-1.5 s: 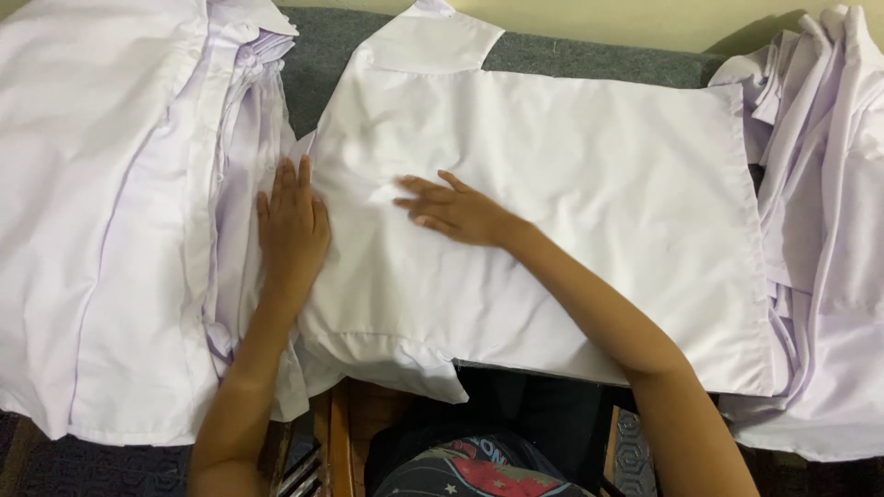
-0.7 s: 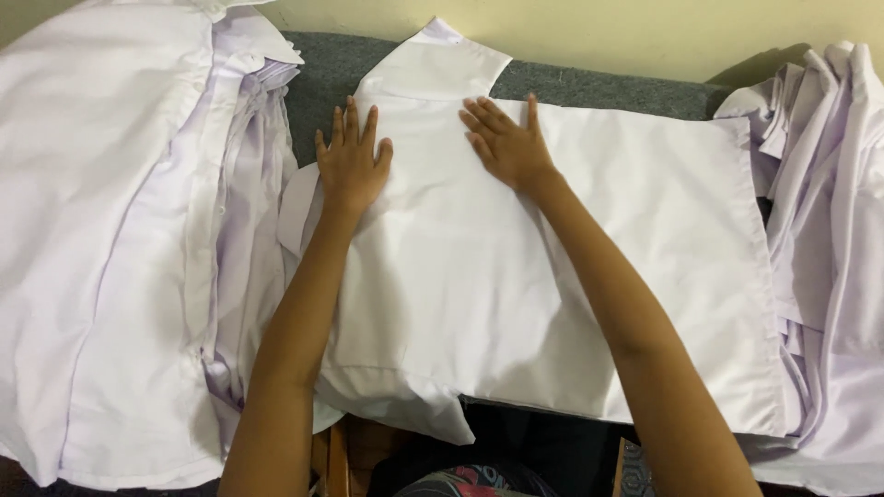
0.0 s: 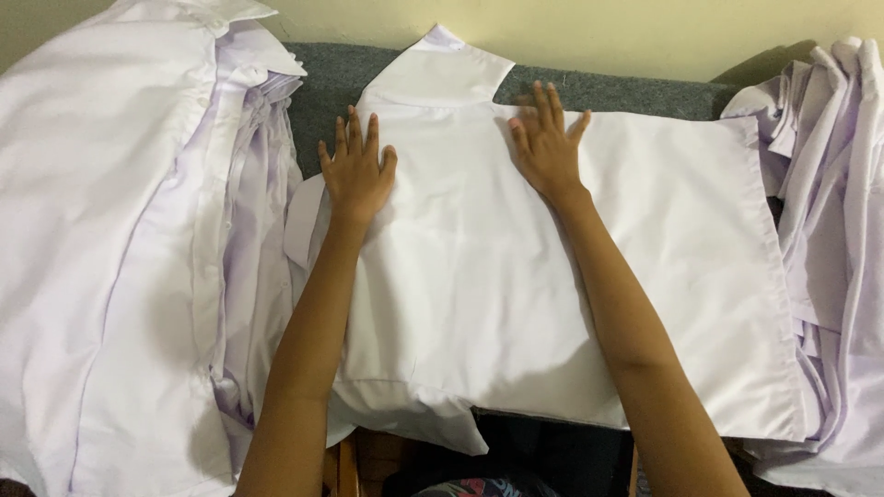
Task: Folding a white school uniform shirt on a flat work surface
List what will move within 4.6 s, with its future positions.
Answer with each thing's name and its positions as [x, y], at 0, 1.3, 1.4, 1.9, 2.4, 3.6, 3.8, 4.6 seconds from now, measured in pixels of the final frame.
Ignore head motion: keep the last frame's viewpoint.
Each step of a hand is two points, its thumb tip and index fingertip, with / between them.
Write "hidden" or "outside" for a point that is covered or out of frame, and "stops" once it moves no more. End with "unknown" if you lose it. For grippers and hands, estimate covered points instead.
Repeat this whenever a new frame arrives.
left hand: [387, 147]/[373, 114] [383, 151]/[363, 117] [379, 146]/[362, 117] [381, 67]/[370, 85] [377, 63]/[366, 77] [539, 203]/[547, 157] [540, 247]/[544, 206] [568, 270]/[567, 226]
right hand: [514, 121]/[516, 109] [649, 117]/[658, 96] [651, 118]/[660, 103] [678, 106]/[706, 137] [681, 109]/[704, 111] [573, 254]/[574, 222] [547, 289]/[546, 252] [610, 327]/[614, 290]

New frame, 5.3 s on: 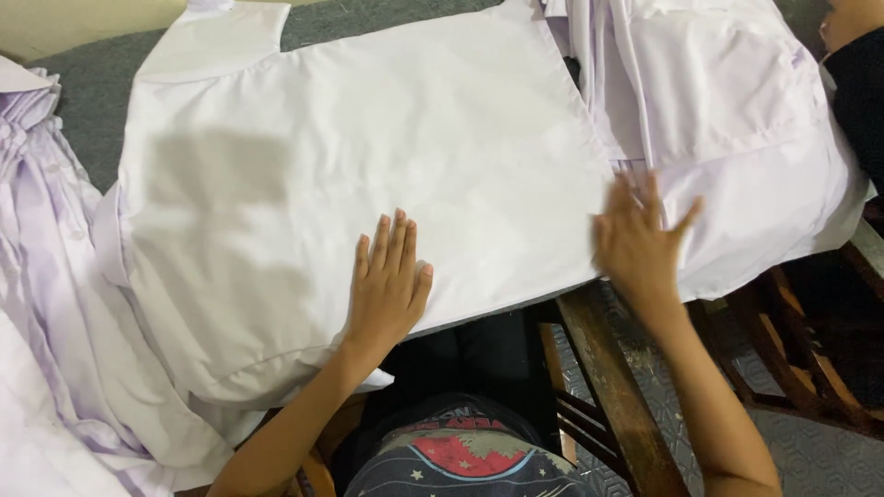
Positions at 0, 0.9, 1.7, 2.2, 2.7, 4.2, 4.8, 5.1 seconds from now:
left hand: [430, 269]/[413, 224] [464, 375]/[455, 392] [239, 297]/[230, 267] stops
right hand: [599, 212]/[615, 175] [372, 308]/[348, 285] [333, 371]/[336, 364] [290, 357]/[288, 351] [316, 394]/[332, 387] [320, 372]/[297, 315] [356, 447]/[360, 448] [335, 354]/[320, 311]

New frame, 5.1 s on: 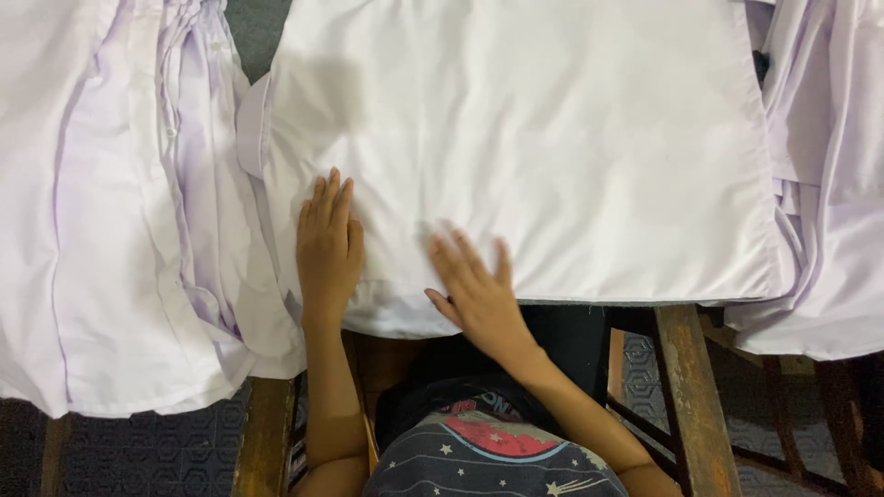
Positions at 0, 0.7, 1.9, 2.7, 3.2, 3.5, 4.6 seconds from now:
white short-sleeved uniform shirt: [507, 138] [507, 138] [507, 138] [510, 98] [513, 88] stops
left hand: [351, 217]/[351, 182] [351, 217]/[352, 181] [286, 286]/[329, 259] [257, 169]/[266, 145] [280, 119]/[256, 149] [285, 123]/[266, 149] [275, 113]/[266, 147]
right hand: [426, 293]/[427, 246] [518, 308]/[511, 263] [735, 329]/[722, 265] [836, 159]/[850, 166] [786, 106]/[799, 119] [772, 104]/[782, 104] [763, 127]/[799, 112]

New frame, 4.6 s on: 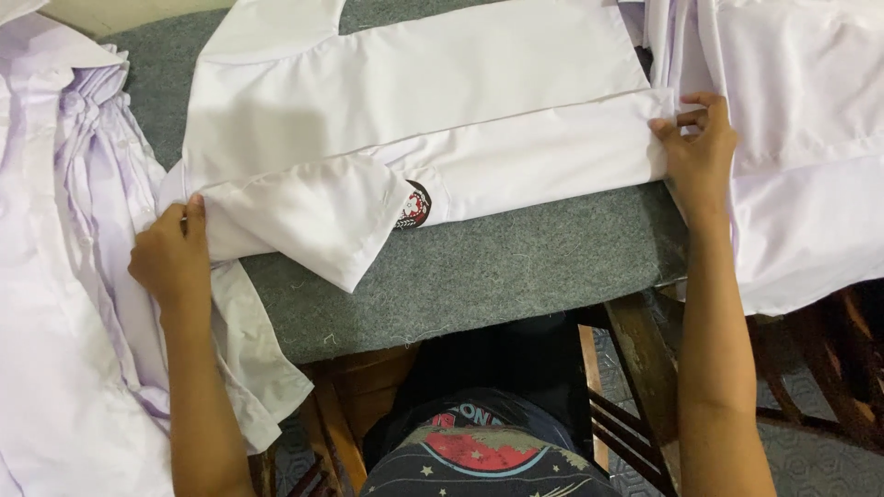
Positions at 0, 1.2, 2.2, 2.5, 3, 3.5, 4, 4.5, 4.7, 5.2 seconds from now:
white short-sleeved uniform shirt: [417, 124] [417, 133] [419, 141] stops
left hand: [193, 198]/[193, 231] [188, 224]/[176, 205] [436, 259]/[427, 212] [436, 268]/[430, 229] [430, 237]/[424, 198] [387, 202]/[366, 203] [373, 193]/[366, 183] [480, 246]/[469, 199] [479, 249]/[470, 200] [395, 251]/[401, 229]
right hand: [655, 121]/[682, 102] [682, 151]/[692, 137] [435, 255]/[425, 214] [446, 271]/[435, 229] [505, 218]/[493, 180] [619, 157]/[653, 149] [604, 137]/[618, 107] [542, 211]/[532, 172] [610, 175]/[619, 138] [443, 236]/[417, 203]

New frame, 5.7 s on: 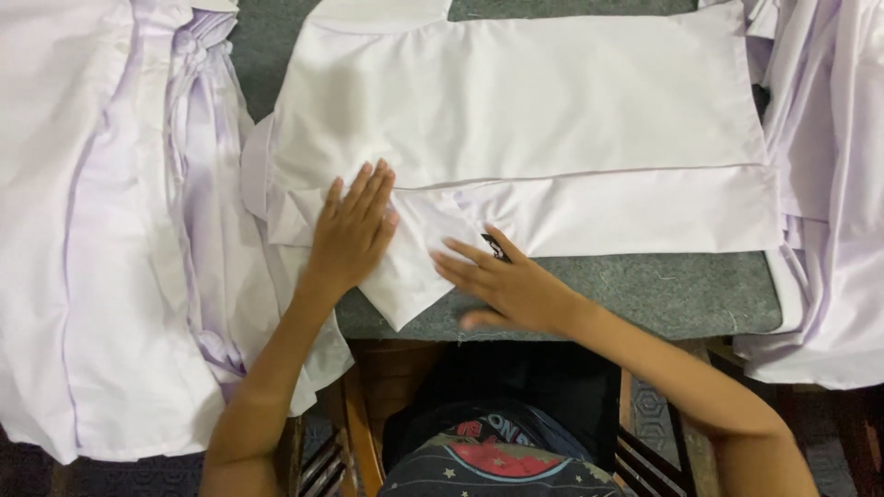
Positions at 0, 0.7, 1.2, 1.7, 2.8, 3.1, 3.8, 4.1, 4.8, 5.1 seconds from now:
left hand: [396, 214]/[396, 173] [320, 212]/[313, 174] [318, 211]/[317, 174] [320, 211]/[318, 174] [294, 208]/[298, 166] [302, 203]/[269, 161] [348, 224]/[341, 177] [348, 225]/[343, 175] [326, 210]/[312, 167] [289, 199]/[266, 171]
right hand: [460, 331]/[435, 266] [408, 283]/[387, 229] [440, 321]/[440, 309] [453, 351]/[494, 353] [429, 262]/[420, 256] [392, 43]/[403, 43] [340, 185]/[319, 150] [348, 111]/[342, 97] [354, 63]/[351, 73] [341, 243]/[354, 231]

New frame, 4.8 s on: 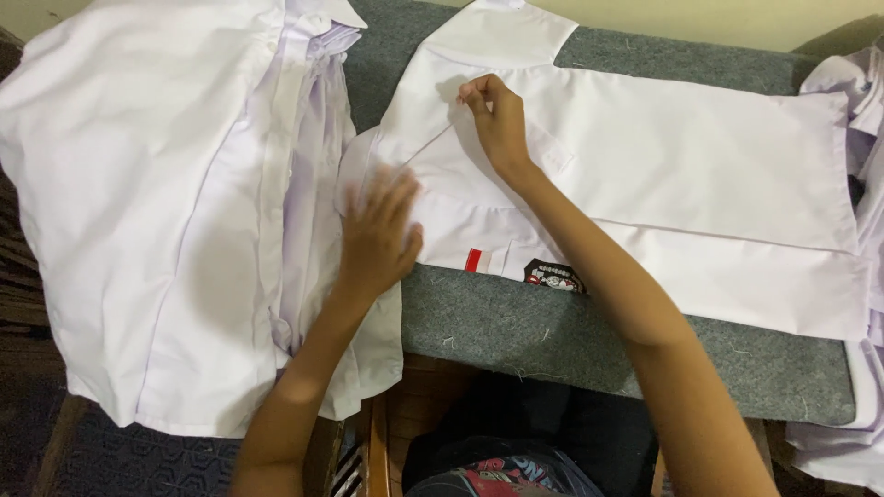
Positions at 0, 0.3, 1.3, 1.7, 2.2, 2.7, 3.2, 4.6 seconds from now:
left hand: [415, 223]/[412, 181] [378, 207]/[364, 177] [379, 199]/[372, 209] [375, 200]/[372, 206] [372, 200]/[365, 204] [365, 200]/[365, 209] [365, 200]/[366, 210] [472, 214]/[465, 170]
right hand: [467, 92]/[461, 100] [425, 258]/[437, 248] [420, 270]/[410, 246] [447, 304]/[434, 252] [580, 293]/[573, 248] [700, 281]/[694, 236] [778, 269]/[782, 224] [563, 323]/[541, 281]

